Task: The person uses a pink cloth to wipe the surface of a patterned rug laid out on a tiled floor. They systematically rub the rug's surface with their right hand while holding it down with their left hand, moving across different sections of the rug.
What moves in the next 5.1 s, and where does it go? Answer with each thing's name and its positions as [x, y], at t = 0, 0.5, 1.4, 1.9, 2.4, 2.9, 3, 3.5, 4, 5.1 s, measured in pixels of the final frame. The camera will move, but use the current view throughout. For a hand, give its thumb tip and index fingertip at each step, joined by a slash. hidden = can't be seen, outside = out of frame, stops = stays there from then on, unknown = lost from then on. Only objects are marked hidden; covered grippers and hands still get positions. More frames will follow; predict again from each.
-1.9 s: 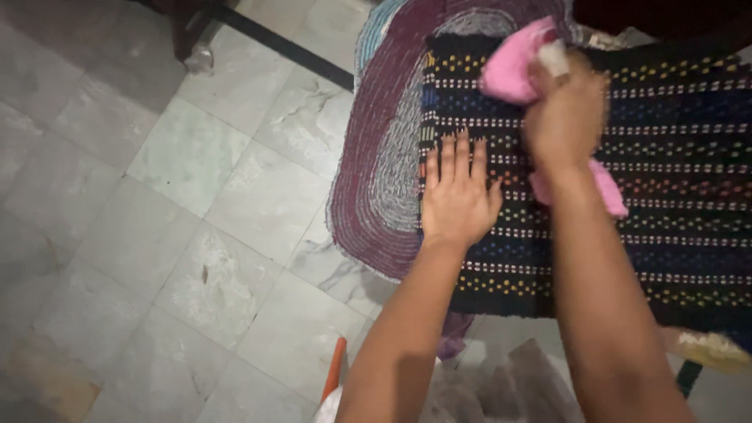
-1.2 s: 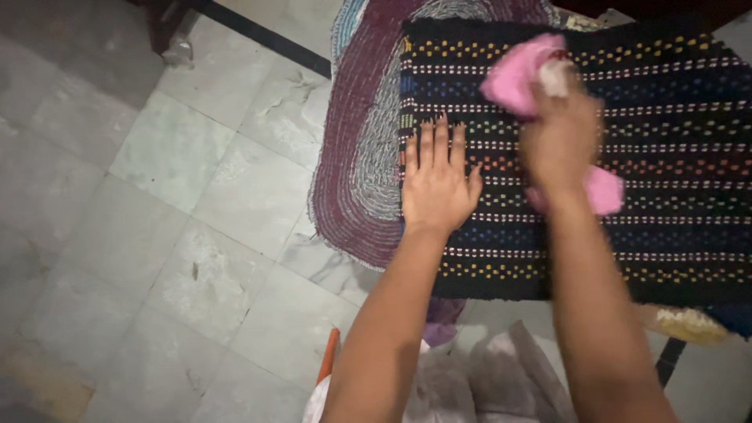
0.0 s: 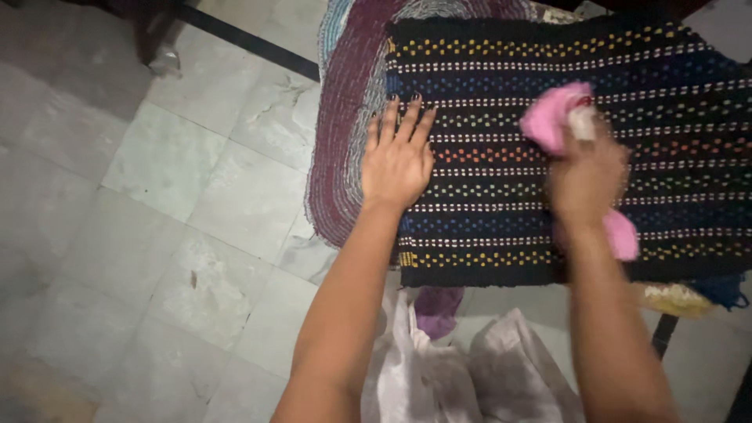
pink cloth: [565, 134] [452, 145] [601, 143] [633, 151] [589, 161] [652, 121] [632, 99] [609, 106] [577, 108] [543, 89]
black rug with colorful stripes: [599, 153] [599, 153] [599, 153] [565, 158] [524, 160] stops
left hand: [427, 146]/[430, 109] [424, 149]/[424, 112] [424, 144]/[426, 108] [409, 152]/[421, 119] [488, 156]/[474, 112] [488, 157]/[476, 113] [488, 157]/[476, 112] [486, 156]/[473, 115] [486, 154]/[472, 114] [485, 155]/[482, 116]
right hand: [568, 161]/[559, 126] [464, 174]/[453, 140] [599, 178]/[606, 145] [625, 190]/[641, 152] [586, 186]/[589, 153] [639, 140]/[637, 108] [624, 130]/[625, 97] [608, 133]/[606, 98] [582, 132]/[580, 102] [559, 109]/[548, 82]

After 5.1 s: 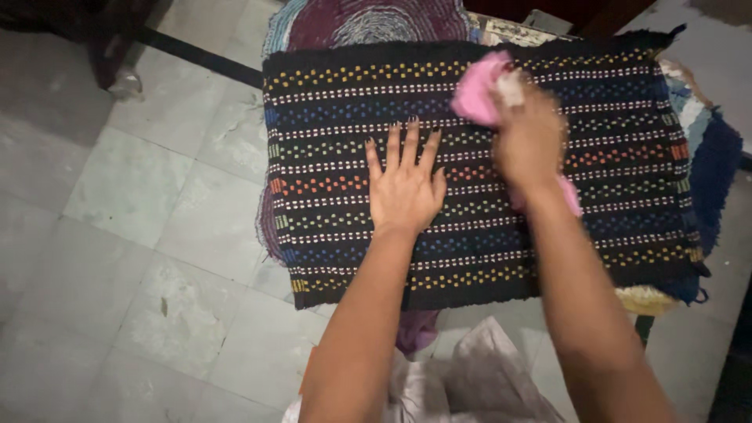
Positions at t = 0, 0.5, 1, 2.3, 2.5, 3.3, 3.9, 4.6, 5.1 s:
pink cloth: [493, 100] [504, 120] [549, 132] [475, 112] [654, 83] [651, 100] [656, 137] [680, 134] [658, 168]
right hand: [510, 120]/[497, 94] [525, 144]/[508, 114] [570, 164]/[554, 134] [503, 125]/[484, 107] [648, 93]/[665, 70] [645, 142]/[638, 108] [653, 179]/[655, 141] [672, 189]/[676, 146] [652, 207]/[651, 178]

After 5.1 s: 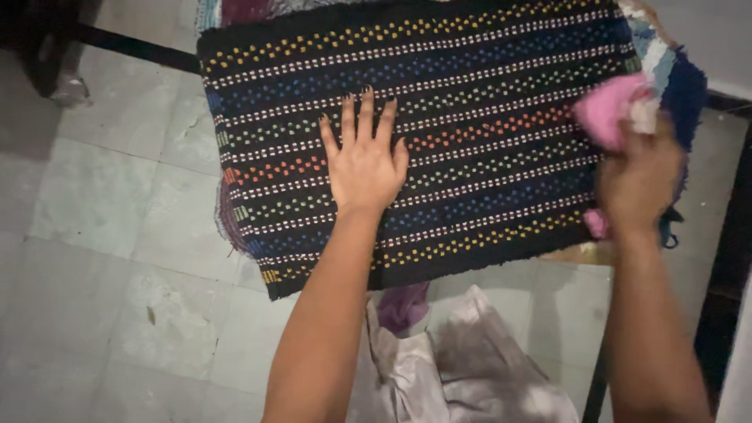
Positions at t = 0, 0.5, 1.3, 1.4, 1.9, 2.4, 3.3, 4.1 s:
pink cloth: [615, 121] [451, 120] [431, 114] [362, 113] [569, 111] [440, 116] [489, 112] outside
black rug with colorful stripes: [432, 140] [432, 140] [432, 140] [432, 140] [432, 140] [432, 140] [450, 149] [615, 123]
left hand: [400, 141]/[388, 100] [398, 141]/[385, 100] [372, 190]/[346, 140] [367, 189]/[346, 140] [372, 191]/[344, 139] [371, 195]/[340, 141] [263, 196]/[230, 173] [729, 86]/outside
right hand: [611, 161]/[608, 131] [454, 153]/[447, 116] [433, 145]/[426, 113] [382, 151]/[367, 116] [560, 144]/[561, 116] [455, 150]/[444, 121] [495, 145]/[495, 112] [741, 180]/outside

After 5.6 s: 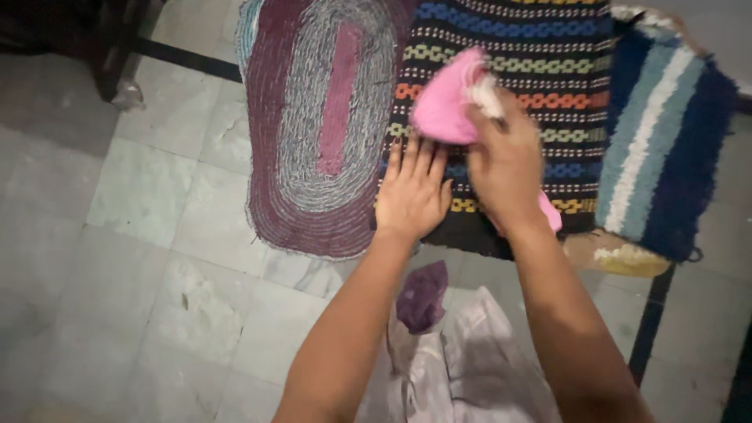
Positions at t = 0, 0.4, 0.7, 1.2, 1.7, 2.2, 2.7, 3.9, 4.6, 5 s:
pink cloth: [463, 110] [611, 52] [483, 71] [568, 64] [604, 106] [432, 102] [585, 26] outside [559, 68] [513, 70]
left hand: [448, 183]/[439, 142] [448, 184]/[442, 140] [451, 184]/[443, 140] [448, 182]/[441, 139] [453, 185]/[447, 144] [449, 178]/[430, 132] [449, 173]/[432, 124] [447, 176]/[432, 126] [480, 171]/[470, 127] [490, 169]/[481, 123]
right hand: [480, 149]/[470, 116] [601, 97]/[602, 50] [510, 96]/[493, 72] [564, 98]/[569, 69] [603, 148]/[612, 104] [482, 104]/[453, 90] [592, 61]/[597, 51] [658, 50]/[666, 10] [555, 101]/[555, 69] [524, 109]/[509, 76]

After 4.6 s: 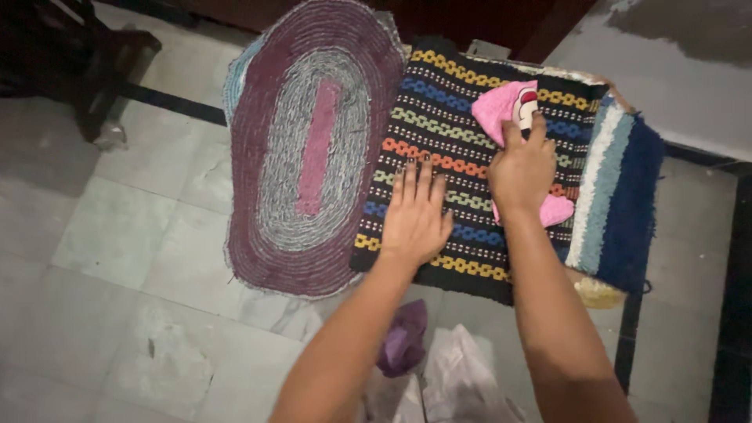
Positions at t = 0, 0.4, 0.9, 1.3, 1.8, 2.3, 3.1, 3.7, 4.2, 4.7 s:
pink cloth: [510, 122] [470, 124] [578, 117] [566, 177] [539, 177] outside [538, 183] [504, 147] [494, 164] [532, 179]
black rug with colorful stripes: [479, 172] [479, 172] [479, 172] [479, 172] [512, 181] [694, 160] [562, 167] stops
maroon and gray oval rug: [317, 147] [317, 147] [317, 147] [317, 147] [317, 147] [317, 147] [317, 147] [308, 151] [324, 124] [491, 54]
left hand: [445, 212]/[434, 172] [453, 210]/[445, 169] [454, 208]/[447, 165] [450, 205]/[443, 165] [508, 166]/[506, 122] [670, 179]/[661, 95] [350, 254]/[347, 234] [359, 232]/[351, 217] [328, 65]/[322, 64] [374, 67]/[346, 44]
right hand: [509, 150]/[507, 124] [482, 157]/[467, 129] [583, 157]/[580, 126] [558, 211]/[561, 174] [549, 212]/[554, 179] [723, 176]/[749, 137] [532, 208]/[532, 181] [499, 186]/[500, 154] [479, 196]/[496, 161] [514, 196]/[543, 169]

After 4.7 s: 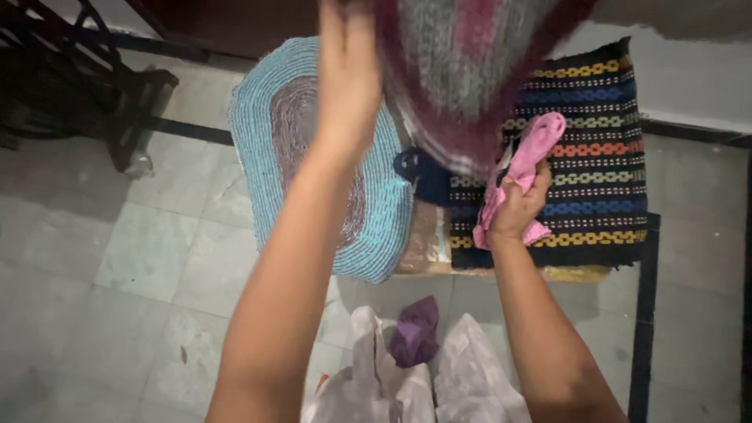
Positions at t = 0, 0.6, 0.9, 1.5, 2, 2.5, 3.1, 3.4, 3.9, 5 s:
pink cloth: [524, 162] [550, 145] [550, 141] [537, 144] [539, 149] [501, 125] [444, 135] [444, 130] [448, 132] [390, 114]
maroon and gray oval rug: [470, 47] [436, 144] [439, 143] [414, 132] stops
left hand: [361, 66]/[337, 49] [359, 100]/[351, 110] [392, 90]/[380, 110] [361, 157]/[345, 121] [370, 183]/[359, 152] [368, 182]/[358, 150] [367, 176]/[357, 146] stops
right hand: [508, 180]/[535, 152] [541, 167]/[533, 143] [545, 166]/[531, 142] [508, 172]/[527, 150] [535, 160]/[527, 137] [504, 168]/[511, 134] [454, 160]/[449, 133] [451, 159]/[448, 132] [450, 158]/[449, 129] [403, 145]/[394, 114]

